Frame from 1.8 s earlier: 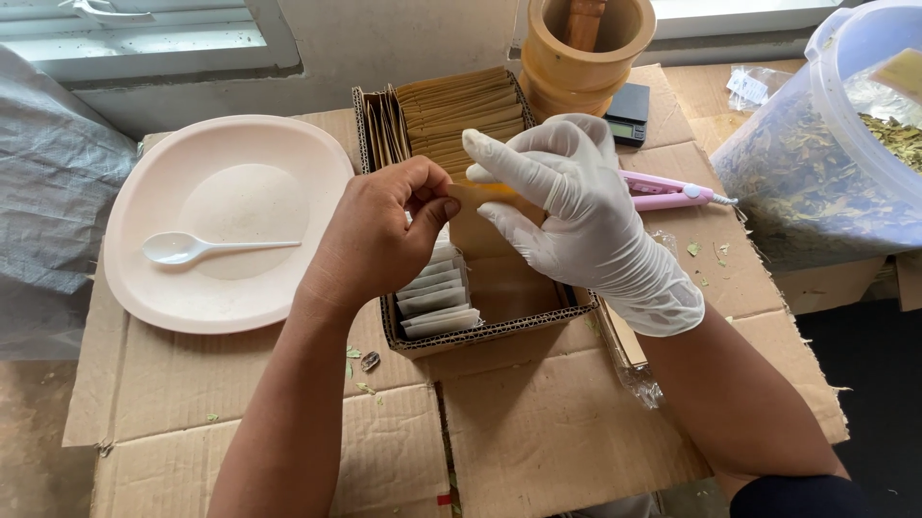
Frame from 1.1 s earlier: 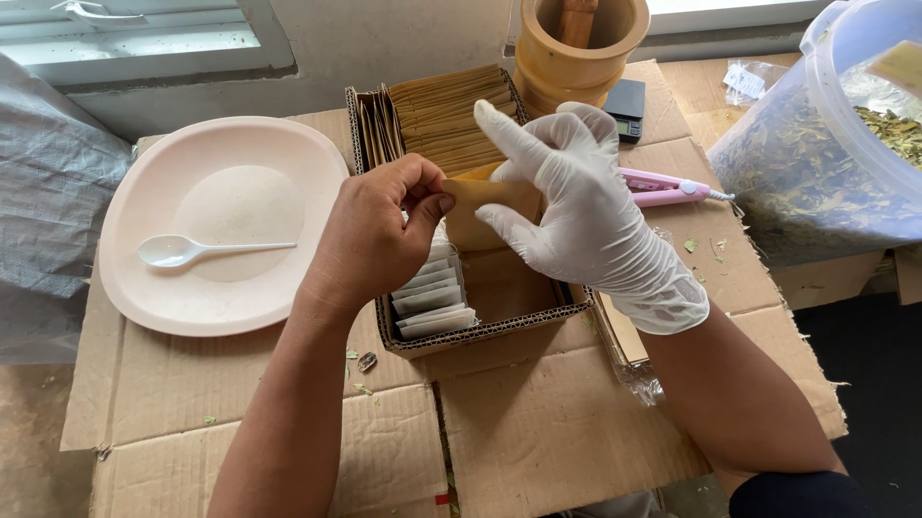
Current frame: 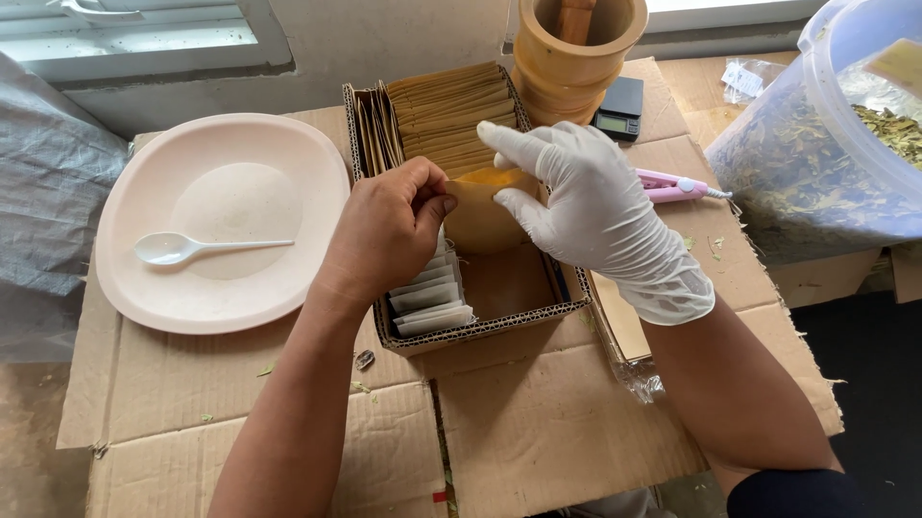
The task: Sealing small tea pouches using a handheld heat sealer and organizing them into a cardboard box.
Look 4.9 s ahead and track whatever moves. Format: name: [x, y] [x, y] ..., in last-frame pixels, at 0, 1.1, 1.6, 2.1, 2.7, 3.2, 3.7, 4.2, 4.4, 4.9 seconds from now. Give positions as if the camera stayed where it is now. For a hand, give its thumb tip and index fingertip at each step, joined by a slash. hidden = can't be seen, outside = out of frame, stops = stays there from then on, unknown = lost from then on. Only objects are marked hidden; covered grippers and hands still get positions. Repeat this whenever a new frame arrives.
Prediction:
pink handheld heat sealer: [651, 187] [651, 187] [651, 187] [651, 187] [666, 200] [688, 172] [618, 167] [537, 147] [543, 139] [540, 175]
left hand: [446, 197]/[446, 204] [480, 224]/[465, 139] [591, 272]/[562, 138] [627, 191]/[634, 159] [634, 228]/[618, 188] [655, 185]/[637, 156] [590, 205]/[564, 162] [455, 219]/[422, 138] [465, 229]/[447, 185] [454, 203]/[452, 195]
right hand: [504, 191]/[484, 127] [507, 210]/[485, 156] [555, 242]/[559, 164] [670, 189]/[667, 164] [666, 222]/[666, 179] [655, 195]/[672, 126] [571, 221]/[575, 123] [530, 178]/[505, 112] [532, 172]/[509, 99] [538, 199]/[507, 143]

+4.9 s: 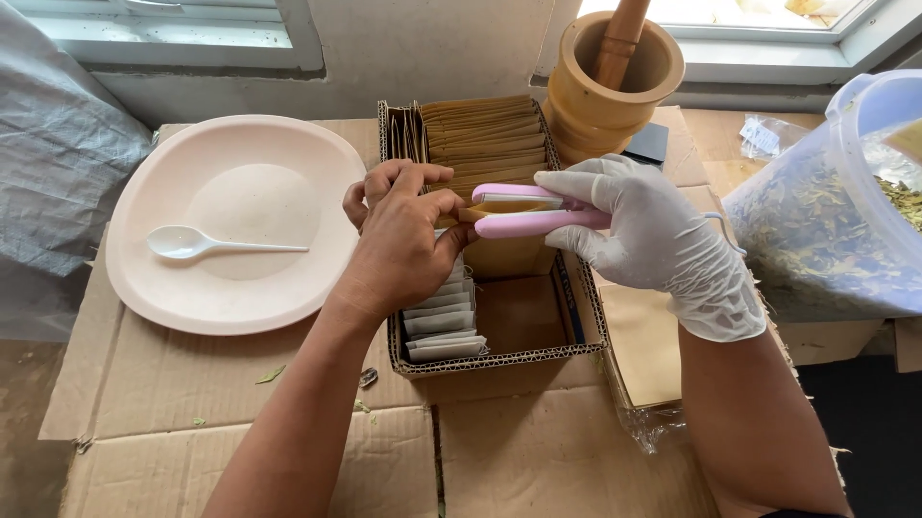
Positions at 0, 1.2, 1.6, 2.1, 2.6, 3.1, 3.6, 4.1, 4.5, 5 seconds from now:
pink handheld heat sealer: [568, 213] [561, 214] [554, 213] [550, 209] [552, 210] [548, 215] [547, 216] [544, 214] [568, 201] [560, 221]
left hand: [477, 231]/[476, 222] [483, 235]/[472, 229] [479, 234]/[465, 233] [480, 229]/[465, 233] [487, 230]/[464, 225] [498, 238]/[511, 171] [494, 242]/[463, 144] [483, 242]/[456, 154] [476, 237]/[447, 151] [478, 244]/[470, 170]
right hand: [563, 237]/[538, 178] [537, 223]/[528, 201] [538, 219]/[524, 205] [543, 214]/[524, 172] [544, 215]/[525, 177] [536, 221]/[517, 178] [532, 226]/[516, 176] [535, 223]/[518, 178] [550, 220]/[533, 160] [538, 231]/[529, 190]

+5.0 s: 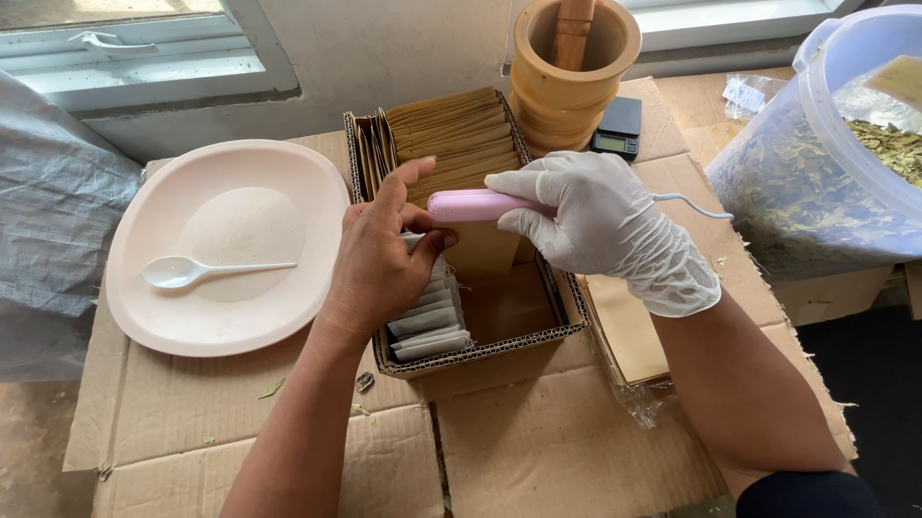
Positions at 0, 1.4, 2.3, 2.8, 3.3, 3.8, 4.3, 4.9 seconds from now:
pink handheld heat sealer: [521, 206] [507, 207] [511, 217] [500, 219] [504, 218] [505, 203] [527, 194] [515, 196]
left hand: [450, 238]/[432, 166] [482, 210]/[460, 217] [500, 236]/[469, 224] [507, 236]/[482, 215] [480, 251]/[469, 218] [477, 219]/[461, 208] [481, 225]/[454, 179] [490, 244]/[455, 207]
right hand: [505, 218]/[491, 179] [493, 169]/[523, 220] [503, 165]/[541, 221] [510, 168]/[531, 223] [510, 169]/[535, 223] [513, 162]/[541, 206] [516, 183]/[523, 198] [503, 180]/[525, 204]

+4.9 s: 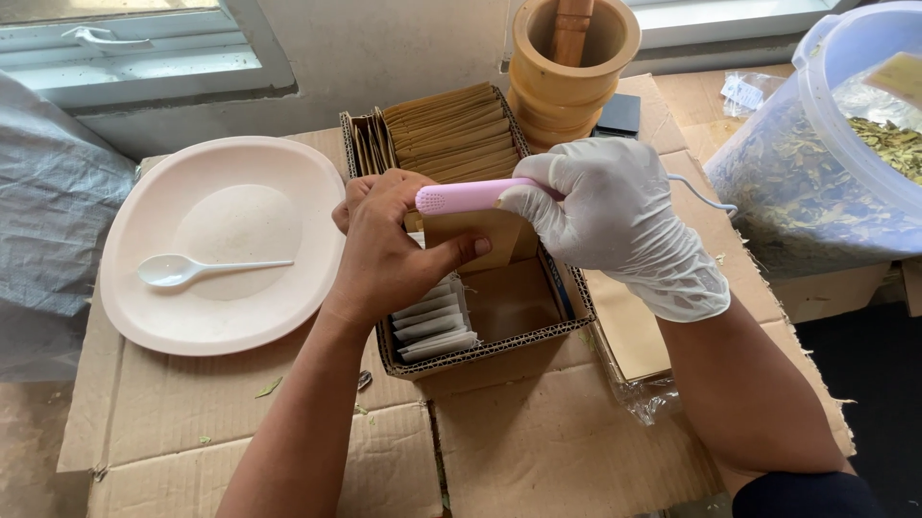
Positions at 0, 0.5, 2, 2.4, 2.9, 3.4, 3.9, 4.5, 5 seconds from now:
left hand: [487, 241]/[453, 204] [484, 247]/[455, 214] [450, 203]/[449, 209] [451, 204]/[451, 210] [450, 204]/[449, 210] [442, 190]/[446, 188] [439, 195]/[443, 198] [443, 199]/[447, 201] [451, 207]/[445, 187]
right hand: [500, 177]/[523, 201] [506, 178]/[529, 201] [503, 182]/[529, 196] [505, 181]/[528, 198] [501, 182]/[526, 197] [494, 172]/[531, 195] [495, 182]/[532, 197] [499, 182]/[538, 196] [506, 180]/[546, 196]

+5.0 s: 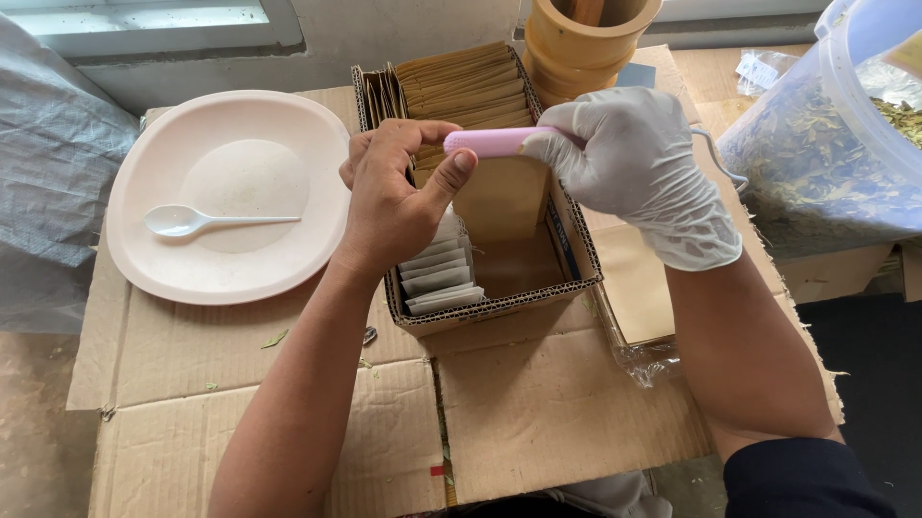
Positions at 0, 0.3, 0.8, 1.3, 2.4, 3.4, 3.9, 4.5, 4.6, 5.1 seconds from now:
pink handheld heat sealer: [537, 141] [542, 135] [536, 142] [542, 131] [628, 132] [632, 185] [624, 194] [617, 197] stops
left hand: [468, 158]/[461, 141] [469, 159]/[452, 133] [469, 162]/[452, 134] [469, 153]/[451, 126] [571, 133]/[543, 77] [623, 179]/[585, 156] [629, 205]/[587, 169] [618, 195]/[588, 156] [604, 196]/[594, 146] [489, 218]/[481, 135]
right hand: [523, 135]/[561, 154] [527, 127]/[566, 145] [522, 140]/[535, 136] [537, 134]/[557, 131] [627, 145]/[641, 92] [635, 193]/[648, 161] [629, 185]/[644, 160] [637, 167]/[646, 142] [635, 172]/[644, 138] [540, 185]/[536, 135]

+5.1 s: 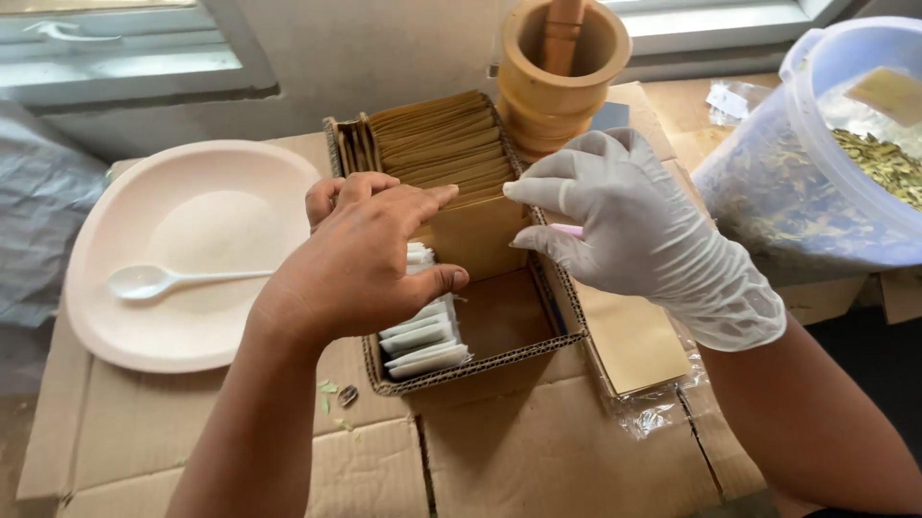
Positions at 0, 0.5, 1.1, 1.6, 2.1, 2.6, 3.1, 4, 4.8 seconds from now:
brown paper tea pouch: [478, 240] [479, 244] [486, 210] [491, 219] [483, 228] [475, 241] [471, 249] [472, 255] [472, 260]
left hand: [462, 278]/[453, 190] [444, 269]/[437, 218] [446, 242]/[441, 205] [442, 260]/[431, 230] [391, 235]/[418, 233] [408, 244]/[409, 229] [415, 258]/[422, 249] [416, 261]/[424, 250] [399, 225]/[402, 226]
right hand: [515, 241]/[508, 191] [486, 218]/[461, 191] [516, 182]/[512, 138] [515, 185]/[504, 143] [514, 199]/[493, 160] [500, 220]/[481, 202] [494, 241]/[488, 220] [494, 241]/[499, 227] [473, 235]/[466, 194]

